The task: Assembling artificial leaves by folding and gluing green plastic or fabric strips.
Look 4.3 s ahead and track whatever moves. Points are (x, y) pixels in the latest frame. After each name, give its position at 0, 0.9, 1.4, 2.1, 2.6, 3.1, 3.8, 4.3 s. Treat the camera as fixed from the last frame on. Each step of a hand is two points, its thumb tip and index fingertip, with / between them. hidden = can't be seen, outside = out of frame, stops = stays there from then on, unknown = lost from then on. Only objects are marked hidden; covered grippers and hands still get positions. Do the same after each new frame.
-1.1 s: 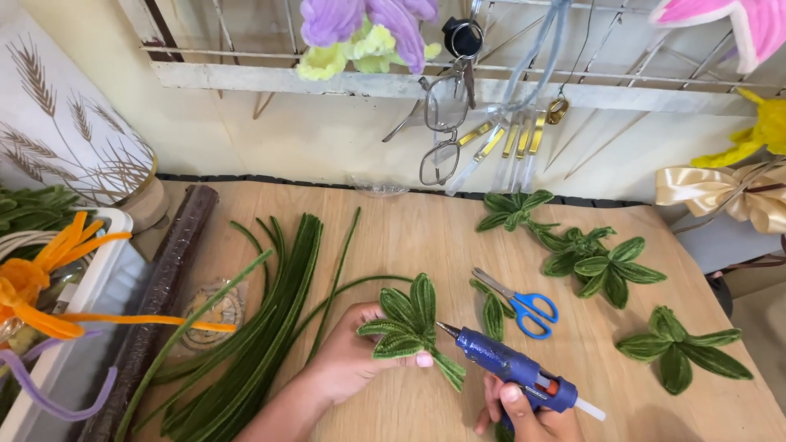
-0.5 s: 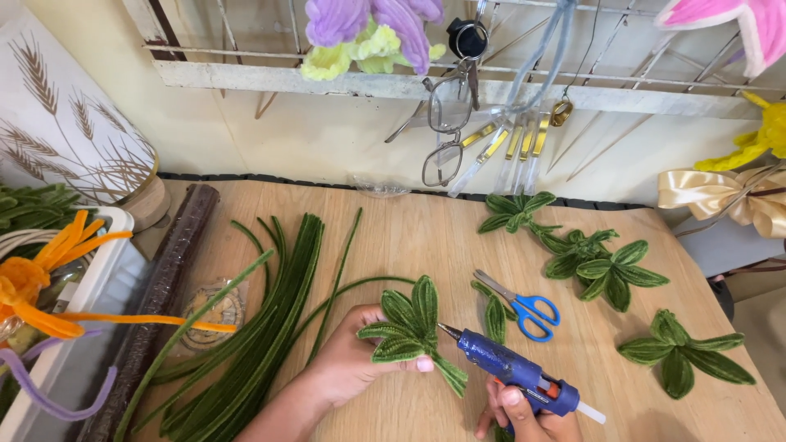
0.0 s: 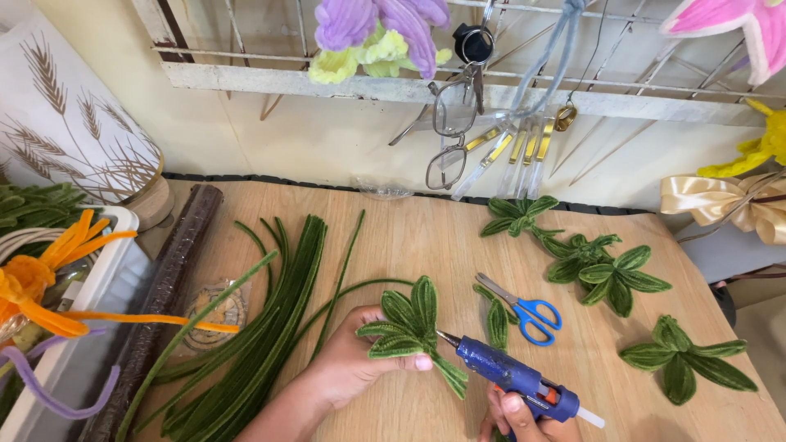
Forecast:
green pipe-cleaner leaf cluster: (410, 331) (399, 313) (400, 323) (407, 334) (414, 338) (419, 342) (421, 346) (421, 349)
blue hot glue gun: (513, 376) (550, 370) hidden hidden hidden hidden hidden hidden
single green pipe-cleaner leaf: (497, 328) (497, 328) (497, 328) (497, 328) (477, 321) (466, 332) stops
left hand: (426, 361)/(416, 331) (415, 343)/(399, 310) (423, 354)/(412, 328) (430, 366)/(419, 348) (442, 375)/(431, 353) (442, 375)/(437, 350) (447, 378)/(441, 356) (446, 376)/(444, 354)
right hand: (507, 393)/(490, 394) (550, 393)/(542, 385) unknown

